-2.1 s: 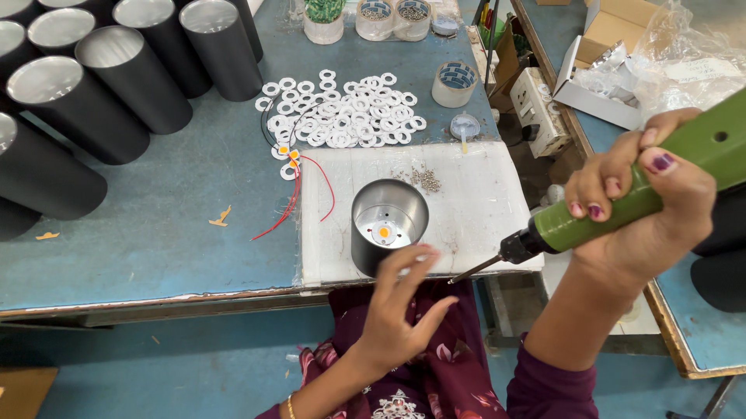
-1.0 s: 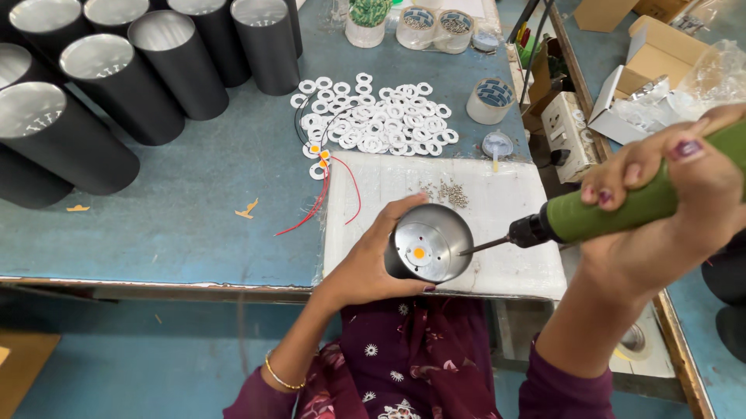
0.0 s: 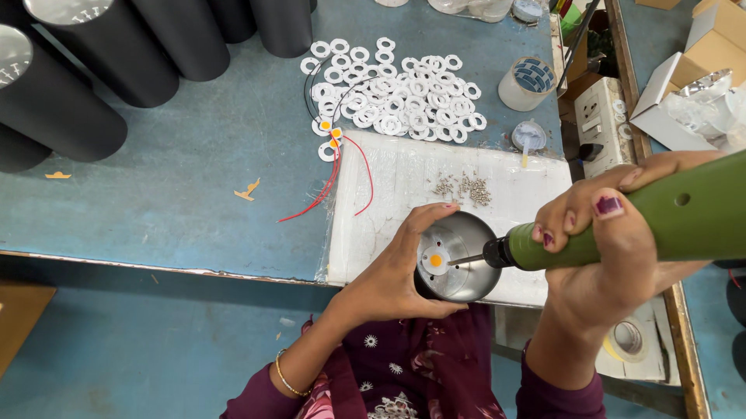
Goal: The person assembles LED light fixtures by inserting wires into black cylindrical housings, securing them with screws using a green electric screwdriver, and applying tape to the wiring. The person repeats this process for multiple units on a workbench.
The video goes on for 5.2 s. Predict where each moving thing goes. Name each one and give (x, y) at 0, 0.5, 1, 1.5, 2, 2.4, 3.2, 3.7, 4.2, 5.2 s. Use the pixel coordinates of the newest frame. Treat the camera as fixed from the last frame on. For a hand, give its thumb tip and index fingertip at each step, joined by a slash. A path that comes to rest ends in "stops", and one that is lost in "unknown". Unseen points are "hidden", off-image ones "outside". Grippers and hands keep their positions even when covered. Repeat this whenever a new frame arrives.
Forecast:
green electric screwdriver: (629, 227) (619, 238) (626, 256) (641, 221) (627, 206) (604, 232) (739, 246) outside stops
black cylindrical housing: (457, 257) (456, 258) (457, 258) (458, 265) (455, 265) (453, 261) (454, 283) (478, 333) (587, 366) outside
left hand: (459, 311)/(451, 207) (460, 310)/(455, 210) (460, 310)/(457, 211) (460, 314)/(452, 217) (459, 313)/(451, 216) (459, 308)/(450, 214) (450, 329)/(445, 248) (489, 378)/(464, 286) outside/(641, 343) (378, 222)/(379, 217)
right hand: (614, 196)/(638, 186) (601, 208)/(622, 192) (591, 238)/(613, 215) (597, 221)/(637, 189) (557, 203)/(574, 193) (534, 210)/(561, 203) outside (515, 346)/(574, 294) (552, 381)/(607, 371) outside

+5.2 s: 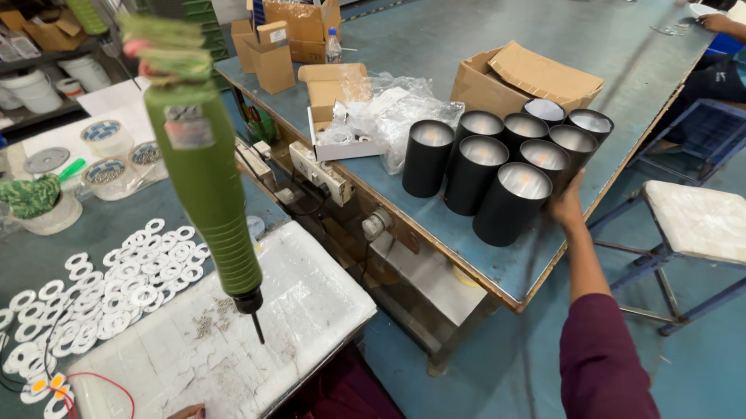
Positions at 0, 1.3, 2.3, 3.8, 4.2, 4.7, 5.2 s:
black cylindrical housing: hidden outside (235, 386) outside stops
LED chip with red and black wires: (57, 382) (57, 382) (57, 382) (174, 397) (156, 336) (182, 418) outside
left hand: (212, 392)/(212, 385) outside outside outside (90, 388)/(97, 381) (161, 406)/(160, 412) (157, 418)/outside
right hand: (536, 179)/(588, 136) (336, 296)/(336, 294) outside/(254, 352) (274, 329)/(264, 318) (222, 332)/(200, 322) (233, 372)/(205, 369) (229, 378)/(197, 376)

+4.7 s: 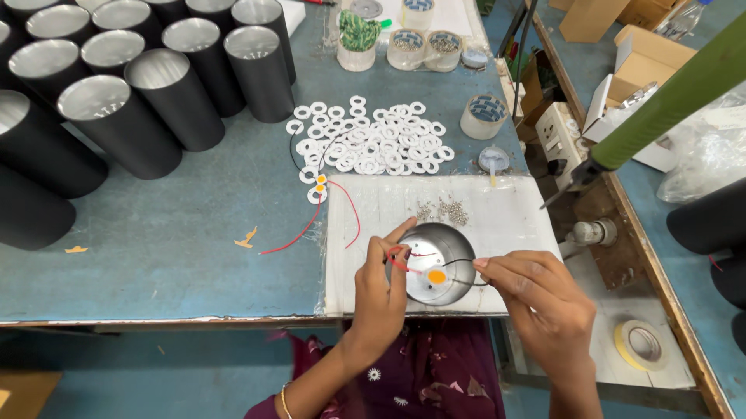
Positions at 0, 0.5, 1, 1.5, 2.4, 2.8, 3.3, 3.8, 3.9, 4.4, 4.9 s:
LED chip with red and black wires: (436, 277) (426, 287) (428, 291) (432, 287) (444, 258) (441, 265) (437, 277) (434, 285) (429, 280) (430, 260) (429, 274)
left hand: (403, 252)/(397, 255) (403, 259)/(400, 263) (404, 262)/(400, 264) (405, 266)/(401, 268) (395, 272)/(393, 269) (405, 261)/(401, 257) (407, 280)/(406, 273) (403, 287)/(402, 274) (409, 294)/(405, 266) (398, 267)/(399, 256) (402, 272)/(405, 263)
right hand: (490, 275)/(484, 258) (475, 275)/(465, 257) (476, 276)/(467, 256) (466, 280)/(462, 265) (446, 263)/(443, 252) (444, 265)/(441, 261) (444, 266)/(440, 260) (445, 269)/(446, 271) (447, 267)/(446, 269) (444, 260)/(442, 265) (450, 270)/(442, 262)

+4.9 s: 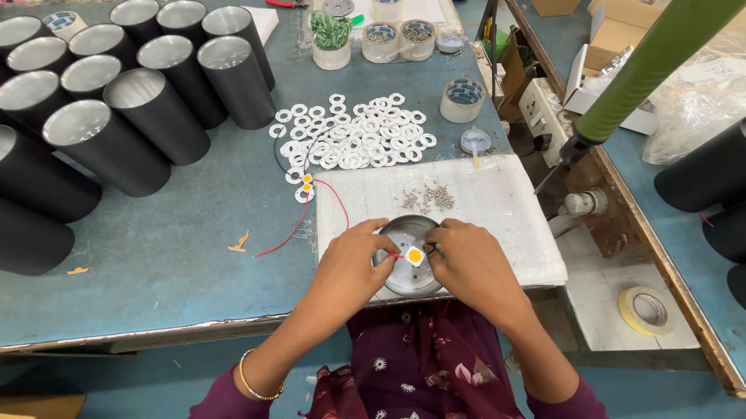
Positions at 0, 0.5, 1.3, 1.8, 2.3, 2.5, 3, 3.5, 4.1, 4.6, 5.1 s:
LED chip with red and black wires: (414, 256) (407, 238) (405, 247) (407, 237) (405, 234) stops
small paste spatula: (474, 155) (474, 155) (474, 155) (474, 155) (474, 155) (475, 152) (488, 138) (477, 136) (493, 140) (496, 144) (490, 157)
left hand: (389, 258)/(393, 250) (382, 249)/(383, 240) (396, 253)/(399, 243) (392, 245)/(399, 236) (389, 241)/(400, 230) stops
right hand: (436, 252)/(429, 245) (432, 245)/(431, 244) (429, 259)/(430, 253) (445, 232)/(438, 222) (473, 166)/(485, 162) (472, 160)/(480, 160) (486, 131)/(487, 128) (477, 141)/(469, 137) (492, 129)/(488, 130) (500, 128)/(501, 132) (502, 159)/(496, 155)

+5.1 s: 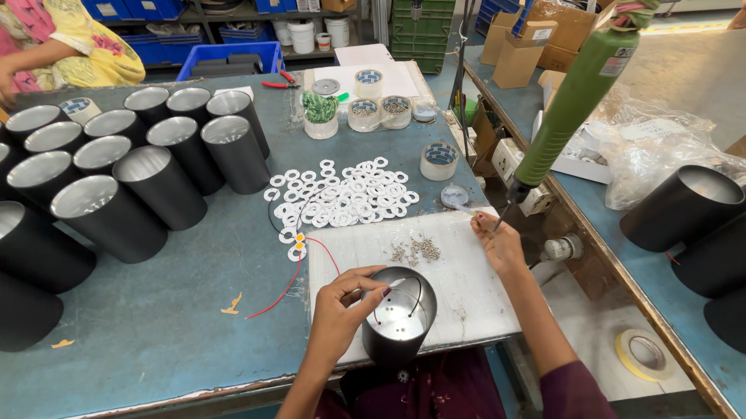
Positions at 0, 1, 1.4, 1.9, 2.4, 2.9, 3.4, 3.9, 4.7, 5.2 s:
LED chip with red and black wires: (396, 283) (393, 281) (394, 279) (395, 280) (396, 280) (399, 278) (399, 281) (399, 289) (401, 308) (407, 330)
small paste spatula: (469, 211) (387, 289) (383, 290) (387, 293) (394, 283) (463, 201) (442, 203) hidden hidden hidden
left hand: (382, 291)/(387, 287) (377, 286)/(388, 294) (375, 283)/(390, 289) (374, 282)/(389, 292) (378, 286)/(390, 292) (383, 288)/(388, 293) (385, 293)/(390, 287) (386, 298)/(388, 289) (385, 317)/(382, 317) (380, 341)/(384, 331)
right hand: (481, 211)/(475, 208) (429, 294)/(428, 287) (431, 297)/(424, 288) (445, 296)/(430, 287) (445, 278)/(440, 272) (481, 200)/(480, 196) (445, 199)/(441, 192) (417, 290)/(412, 284) (421, 301)/(414, 294) (424, 326)/(424, 318)

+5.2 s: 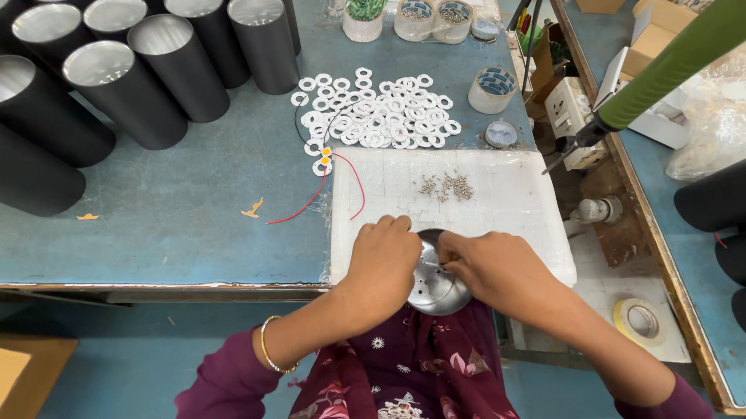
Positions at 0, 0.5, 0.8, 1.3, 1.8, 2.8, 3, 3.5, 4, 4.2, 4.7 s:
left hand: (399, 269)/(405, 260) (401, 261)/(406, 253) (406, 261)/(413, 253) (416, 264)/(414, 254) (420, 273)/(416, 258) (419, 274)/(418, 258) (420, 270)/(417, 254) (410, 256)/(415, 244) stops
right hand: (448, 263)/(450, 255) (452, 264)/(454, 262) (454, 255)/(457, 258) (453, 255)/(449, 258) (450, 258)/(443, 254) (465, 313)/(443, 270) (458, 313)/(440, 271) (455, 322)/(448, 276) (460, 330)/(442, 272) stops

